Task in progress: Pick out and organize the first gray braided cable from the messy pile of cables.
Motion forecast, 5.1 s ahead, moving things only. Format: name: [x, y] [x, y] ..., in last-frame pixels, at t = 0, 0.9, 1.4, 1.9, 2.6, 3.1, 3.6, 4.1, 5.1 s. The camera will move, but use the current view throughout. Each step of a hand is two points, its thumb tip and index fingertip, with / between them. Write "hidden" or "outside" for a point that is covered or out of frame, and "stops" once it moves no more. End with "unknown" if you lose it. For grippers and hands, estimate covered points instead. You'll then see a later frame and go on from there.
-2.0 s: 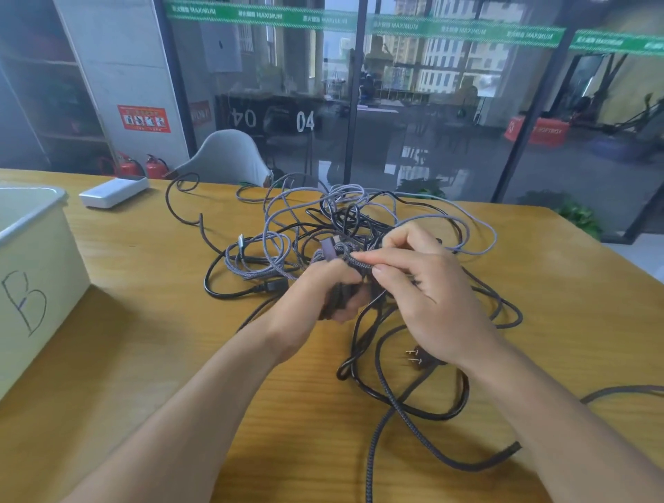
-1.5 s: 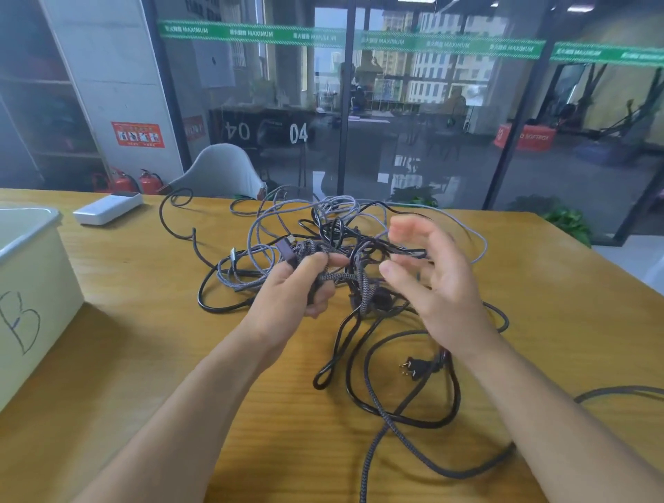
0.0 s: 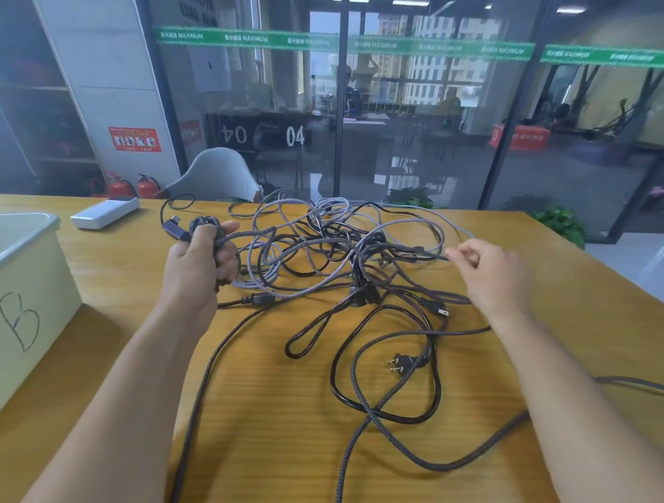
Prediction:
gray braided cable: [213, 236] [231, 230] [258, 239] [303, 255] [283, 242] [269, 245] [264, 247] [267, 244] [286, 253]
tangled pile of black and gray cables: [358, 259] [368, 259] [345, 247] [355, 257] stops
left hand: [213, 232]/[236, 228] [234, 230]/[260, 228] [265, 236]/[288, 241] [305, 251]/[331, 268] [290, 234]/[323, 245] [273, 224]/[305, 233] [261, 220]/[293, 233] [264, 224]/[292, 240] [283, 230]/[310, 254]
right hand: [449, 248]/[456, 263] [412, 222]/[409, 224] [377, 271]/[368, 253] [370, 284]/[359, 292] [310, 338]/[356, 349] [313, 306]/[270, 324] [336, 292]/[320, 306] [345, 300]/[340, 322] [330, 307]/[348, 314]

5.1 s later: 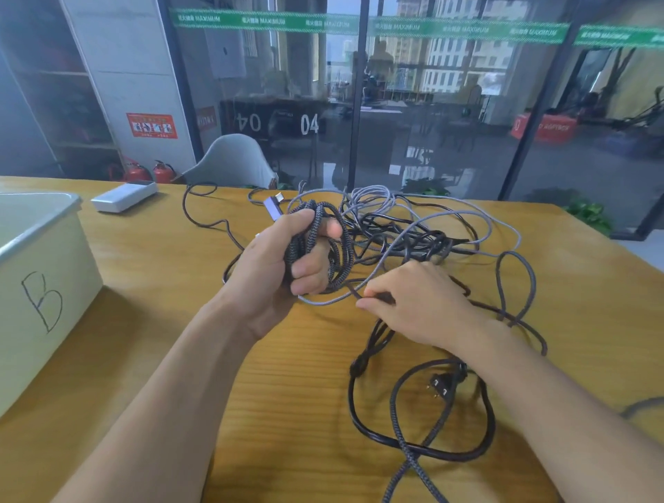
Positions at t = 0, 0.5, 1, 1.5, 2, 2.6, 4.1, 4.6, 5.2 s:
gray braided cable: [311, 239] [363, 293] [375, 287] [336, 255] [311, 240] [317, 237] [313, 248] [355, 286] [327, 255]
tangled pile of black and gray cables: [394, 247] [394, 247] [394, 247] [394, 247] [394, 247] [394, 247] [426, 249] [456, 251] [458, 266]
left hand: [310, 214]/[340, 239] [372, 282]/[385, 324] [386, 298]/[384, 336] [345, 258]/[329, 292] [346, 230]/[333, 273] [336, 230]/[355, 255] [316, 232]/[324, 263] [380, 309]/[373, 335] [349, 259]/[339, 291]
right hand: [354, 297]/[372, 305] [375, 298]/[401, 304] [375, 261]/[425, 265] [379, 281]/[353, 275] [352, 291]/[340, 267] [367, 304]/[364, 328] [372, 278]/[372, 297] [359, 249]/[370, 262] [378, 257]/[353, 226]

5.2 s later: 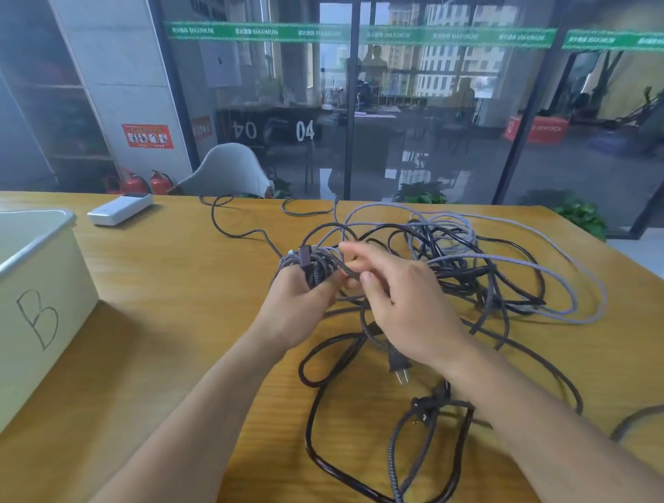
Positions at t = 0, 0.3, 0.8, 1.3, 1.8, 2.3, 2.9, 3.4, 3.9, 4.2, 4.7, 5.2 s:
gray braided cable: [320, 267] [317, 266] [222, 223] [282, 238] [340, 257] [265, 215] [373, 238] [245, 160] [354, 207] [388, 246] [335, 232] [292, 201]
tangled pile of black and gray cables: [446, 275] [456, 273] [445, 269] [447, 270] [454, 270] [466, 278] [481, 279] [471, 277] [478, 279] [485, 284] [471, 281] [474, 286]
left hand: [341, 269]/[332, 301] [350, 253]/[322, 294] [258, 214]/[251, 235] [321, 226]/[314, 255] [375, 264]/[354, 278] [304, 209]/[295, 241] [398, 251]/[386, 264] [278, 167]/[263, 183] [403, 225]/[377, 236] [425, 271]/[380, 266] [361, 253]/[337, 258] [331, 218]/[317, 222]
right hand: [369, 267]/[343, 237] [375, 293]/[351, 234] [381, 284]/[377, 279] [387, 271]/[385, 287] [391, 278]/[383, 279] [406, 261]/[401, 277] [403, 273]/[397, 272] [410, 265]/[401, 263] [412, 266]/[402, 272] [411, 270]/[402, 272] [401, 279]/[396, 269] [416, 262]/[409, 261]

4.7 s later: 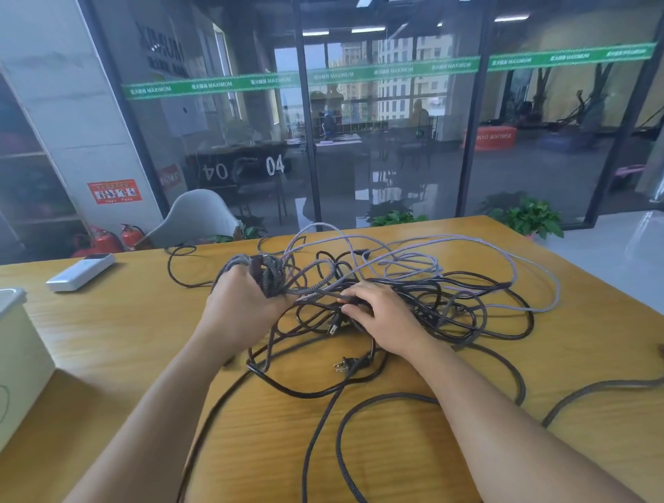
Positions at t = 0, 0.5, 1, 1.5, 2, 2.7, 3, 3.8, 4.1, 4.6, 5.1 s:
gray braided cable: [268, 275] [216, 257] [337, 262] [288, 225] [192, 167] [307, 262] [218, 208] [346, 273] [272, 226] [255, 208] [343, 286]
tangled pile of black and gray cables: [405, 299] [407, 303] [426, 301] [420, 297] [403, 297] [416, 302] [400, 302] [428, 304] [416, 305] [408, 303] [435, 309]
left hand: [294, 290]/[272, 297] [255, 265]/[241, 271] [358, 274]/[332, 283] [317, 223]/[308, 227] [227, 169]/[222, 190] [328, 285]/[308, 286] [258, 230]/[244, 223] [357, 279]/[341, 295] [299, 232]/[295, 240] [282, 224]/[267, 224] [373, 297]/[325, 301]
right hand: [343, 305]/[339, 296] [353, 288]/[349, 287] [357, 284]/[355, 295] [351, 293]/[347, 288] [353, 284]/[348, 283] [349, 295]/[353, 306] [353, 292]/[349, 291] [358, 299]/[350, 296] [354, 301]/[355, 294] [359, 296]/[355, 294] [365, 293]/[361, 299]

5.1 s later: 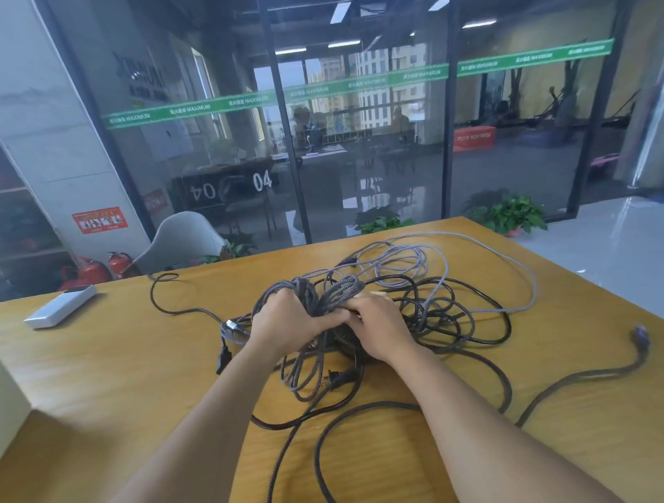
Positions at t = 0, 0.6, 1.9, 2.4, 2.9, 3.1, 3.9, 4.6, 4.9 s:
gray braided cable: [314, 301] [139, 199] [276, 227] [64, 97] [181, 192] [187, 216] [151, 298] [141, 326] [183, 329]
tangled pile of black and gray cables: [405, 316] [381, 318] [393, 313] [374, 316] [359, 322] [355, 322] [266, 361] stops
left hand: [344, 309]/[298, 317] [193, 212]/[159, 218] [292, 243]/[288, 252] [105, 106]/[98, 120] [214, 200]/[184, 233] [226, 210]/[200, 242] [136, 273]/[140, 309] [115, 307]/[121, 340] [162, 317]/[148, 353]
right hand: [339, 306]/[337, 311] [331, 308]/[331, 313] [330, 313]/[334, 321] [331, 299]/[325, 295] [320, 300]/[319, 289] [330, 295]/[320, 289] [214, 332]/[223, 294] [252, 336]/[272, 344] [241, 319]/[291, 326]

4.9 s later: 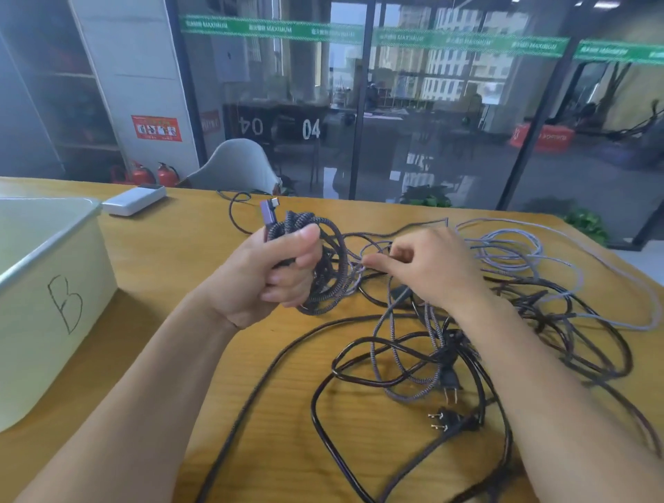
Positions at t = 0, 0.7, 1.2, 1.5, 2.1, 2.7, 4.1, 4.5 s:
gray braided cable: [314, 249] [335, 257] [327, 256] [304, 239] [279, 225] [297, 232] [312, 258] [336, 267]
left hand: [321, 228]/[296, 263] [361, 266]/[348, 298] [357, 266]/[350, 290] [327, 220]/[317, 265] [272, 187]/[283, 218] [287, 200]/[290, 236] [324, 244]/[321, 272] [353, 275]/[340, 305]
right hand: [362, 256]/[407, 278] [378, 242]/[359, 240] [358, 247]/[339, 238] [342, 259]/[318, 238] [276, 291]/[301, 363] [349, 289]/[350, 280] [394, 235]/[376, 229] [411, 207]/[378, 230]

